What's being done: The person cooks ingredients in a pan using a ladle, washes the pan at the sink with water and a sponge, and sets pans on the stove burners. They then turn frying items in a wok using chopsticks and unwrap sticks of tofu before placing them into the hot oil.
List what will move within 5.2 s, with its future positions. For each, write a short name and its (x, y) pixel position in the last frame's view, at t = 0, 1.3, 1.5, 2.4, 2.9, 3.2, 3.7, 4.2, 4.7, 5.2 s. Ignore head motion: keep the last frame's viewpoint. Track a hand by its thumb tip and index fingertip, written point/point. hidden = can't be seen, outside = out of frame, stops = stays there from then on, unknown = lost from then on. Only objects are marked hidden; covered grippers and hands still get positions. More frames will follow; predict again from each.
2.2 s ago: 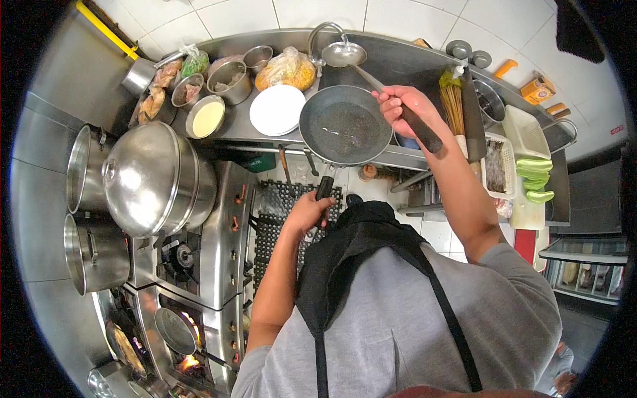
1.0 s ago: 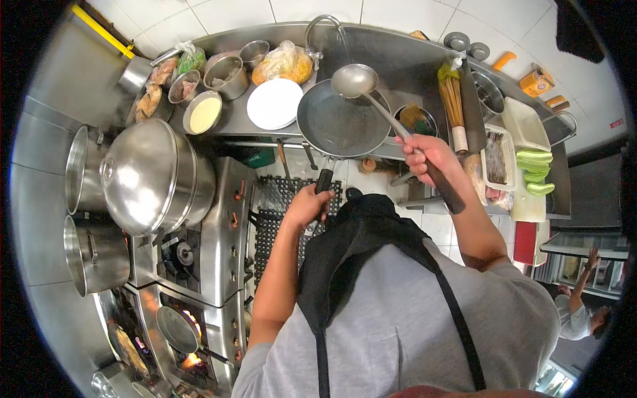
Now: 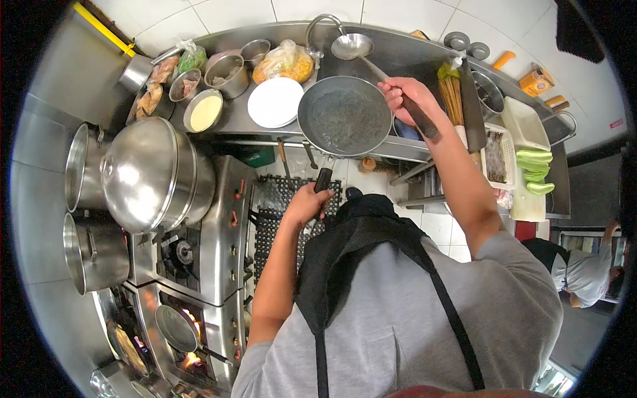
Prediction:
gray nonstick frying pan: (344, 116) (344, 116) (344, 116) (346, 116) (343, 118) (341, 124) (288, 218) (233, 374) (205, 389) (185, 372)
long-handled steel ladle: (380, 76) (376, 77) (376, 75) (392, 93) (405, 126) (404, 132) (367, 86) (357, 120) (287, 263) (258, 280)
left hand: (333, 192)/(327, 197) (334, 193)/(327, 197) (333, 192)/(327, 197) (337, 193)/(331, 198) (341, 202)/(335, 199) (351, 217)/(344, 215) (354, 296)/(346, 294) (301, 386)/(301, 387) outside (220, 389)/(221, 388)
right hand: (386, 81)/(385, 86) (381, 77)/(377, 82) (383, 75)/(378, 82) (404, 100)/(399, 103) (425, 150)/(421, 152) (435, 167)/(429, 149) (404, 109)/(393, 99) (379, 163)/(379, 148) (325, 271)/(319, 265) (286, 300)/(287, 293)

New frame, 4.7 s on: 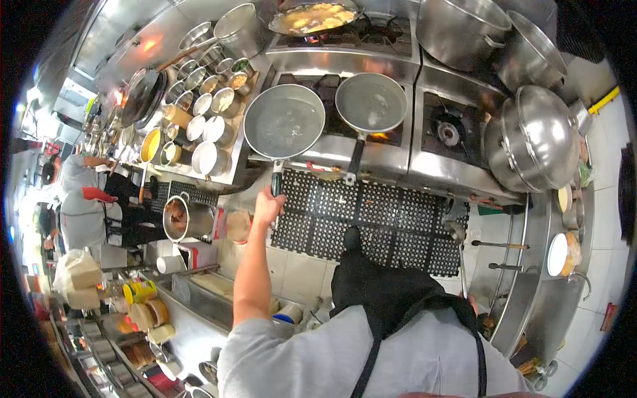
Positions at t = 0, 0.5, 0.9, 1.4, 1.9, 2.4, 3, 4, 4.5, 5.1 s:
gray nonstick frying pan: (285, 121) (292, 90) stops
long-handled steel ladle: (463, 264) (459, 239) (463, 168) (441, 117) (423, 99) (401, 100) (331, 108) (444, 114) (437, 133) (447, 120)
small steel bowl: hidden hidden hidden hidden (196, 368) (202, 372) (195, 175) (368, 42) (221, 188) (189, 346)
clams: hidden hidden hidden hidden (197, 369) (207, 372) (214, 184) (375, 108) stops
left hand: (282, 197)/(280, 198) (284, 144)/(283, 146) (280, 141)/(281, 139) (261, 145)/(251, 144) (212, 325)/(219, 320) (216, 368)/(214, 365) (226, 203)/(231, 197) (363, 61)/(356, 51) (250, 207)/(251, 200) (203, 342)/(203, 342)
right hand: (462, 303)/(467, 296) (457, 276)/(462, 277) (462, 207)/(467, 205) (444, 153)/(448, 149) (450, 114)/(457, 111) (351, 65)/(351, 55) (226, 196)/(209, 185) (447, 166)/(454, 157) (439, 167)/(444, 167) (450, 160)/(450, 165)

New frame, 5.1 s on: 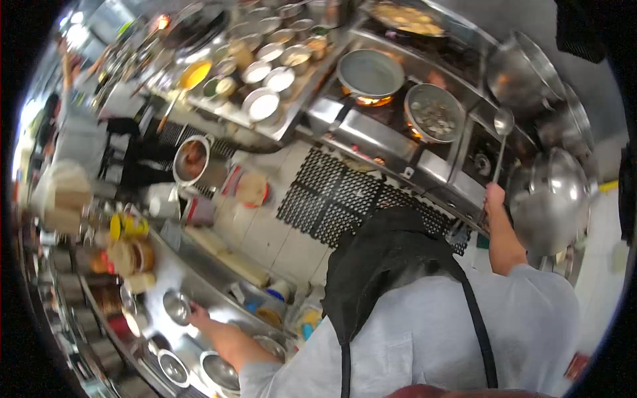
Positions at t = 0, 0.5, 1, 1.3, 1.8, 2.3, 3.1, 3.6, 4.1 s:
long-handled steel ladle: (501, 152) (503, 166) (483, 219) (460, 259) (450, 234) (444, 243) (443, 253) (430, 249) (400, 279)
small steel bowl: (179, 306) (174, 284) hidden hidden hidden hidden hidden hidden hidden
long wooden chopsticks: (251, 101) (251, 101) (251, 101) (251, 101) (251, 101) (230, 118) (363, 112) (372, 14) (391, 11)
left hand: (189, 303)/(189, 303) (283, 82)/(278, 84) (231, 102)/(229, 110) (249, 126)/(251, 127) (245, 116)/(246, 119) (244, 119)/(240, 124) (339, 122)/(336, 116) (347, 10)/(343, 12) outside
right hand: (490, 186)/(489, 190) (486, 206)/(487, 209) (444, 268)/(443, 273) (424, 288)/(421, 292) (417, 264)/(416, 265) (412, 272)/(412, 273) (405, 283)/(404, 285) (392, 272)/(390, 275) (362, 289)/(360, 294)

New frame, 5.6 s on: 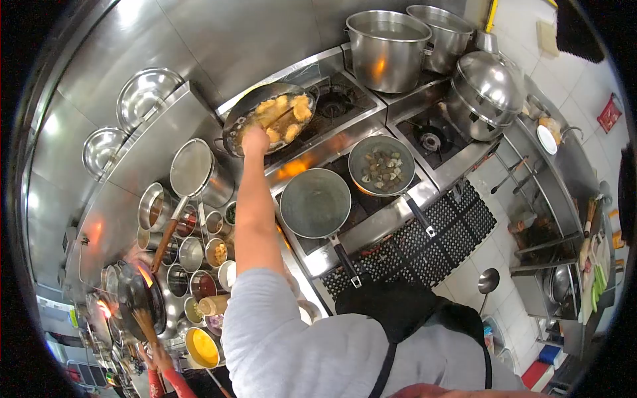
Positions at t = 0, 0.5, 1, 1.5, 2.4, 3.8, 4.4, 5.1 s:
long-handled steel ladle: (487, 291) (482, 278) (481, 270) (480, 271) (482, 280) (481, 276) stops
long wooden chopsticks: (280, 117) (262, 137) (243, 131) (274, 129) (287, 105) (276, 101) (255, 111) (249, 112)
left hand: (264, 130)/(262, 130) (258, 138)/(256, 137) (247, 143)/(245, 145) (256, 140)/(253, 140) (277, 111)/(273, 112) (266, 112)/(261, 111) (247, 114)/(244, 116) (241, 111)/(239, 114)

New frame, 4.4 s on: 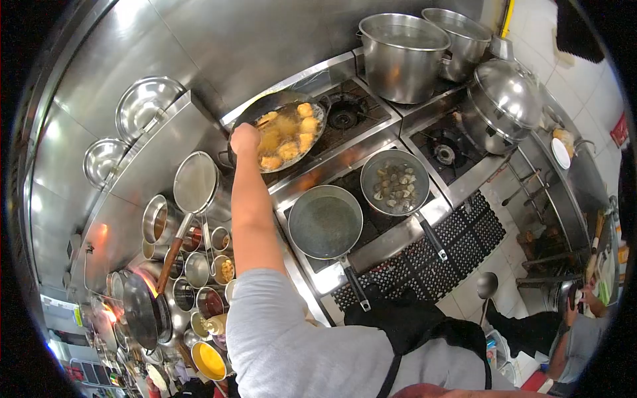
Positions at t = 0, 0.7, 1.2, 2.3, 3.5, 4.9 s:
long-handled steel ladle: (487, 296) (487, 293) (483, 291) (473, 259) (406, 297) (423, 320)
long wooden chopsticks: (262, 124) (254, 125) (245, 118) (368, 378) (358, 384) hidden
left hand: (252, 130)/(249, 132) (246, 126)/(244, 128) (241, 130)/(239, 131) (378, 393)/(379, 390) (366, 380)/(363, 380) outside
right hand: (474, 337)/(476, 340) (471, 332)/(473, 335) (471, 329)/(474, 333) (487, 279)/(491, 277) (448, 277)/(451, 270) (469, 305)/(468, 298)

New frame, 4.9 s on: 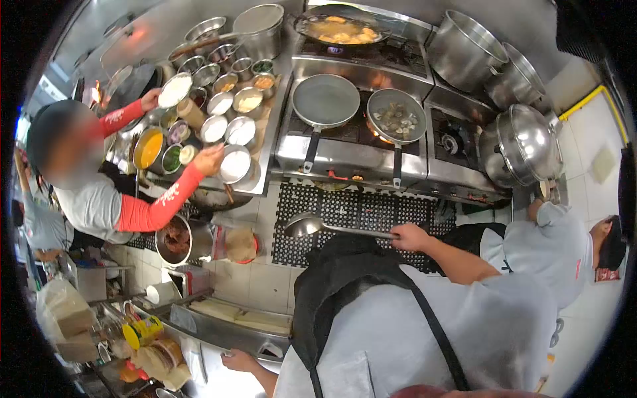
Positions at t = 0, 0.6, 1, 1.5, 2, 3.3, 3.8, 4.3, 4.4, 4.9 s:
long-handled steel ladle: (343, 230) (461, 163) (462, 134) (458, 138) hidden (442, 142) hidden hidden hidden hidden
pale tofu sticks: (199, 363) (199, 363) (199, 363) (199, 363) (199, 363) (245, 325) (312, 320) (337, 375) (348, 385) (438, 386)
clear plastic bag: (197, 363) (197, 363) (197, 363) (197, 363) (197, 363) (236, 316) (242, 324) (271, 347) (281, 349) (368, 366)
left hand: (230, 353)/(222, 355) (257, 308)/(246, 309) (281, 333)/(273, 337) (293, 353)/(287, 359) (236, 363)/(230, 369) (232, 333)/(230, 315) (290, 349)/(276, 331) (334, 389)/(309, 377) (349, 397)/(323, 388) (438, 395)/(426, 390)
right hand: (393, 244)/(396, 239) (465, 203)/(468, 205) (462, 163)/(466, 160) (459, 162)/(465, 160) (437, 84)/(443, 74) (242, 310)/(246, 304) (253, 331)/(253, 333) outside outside (391, 395)/outside

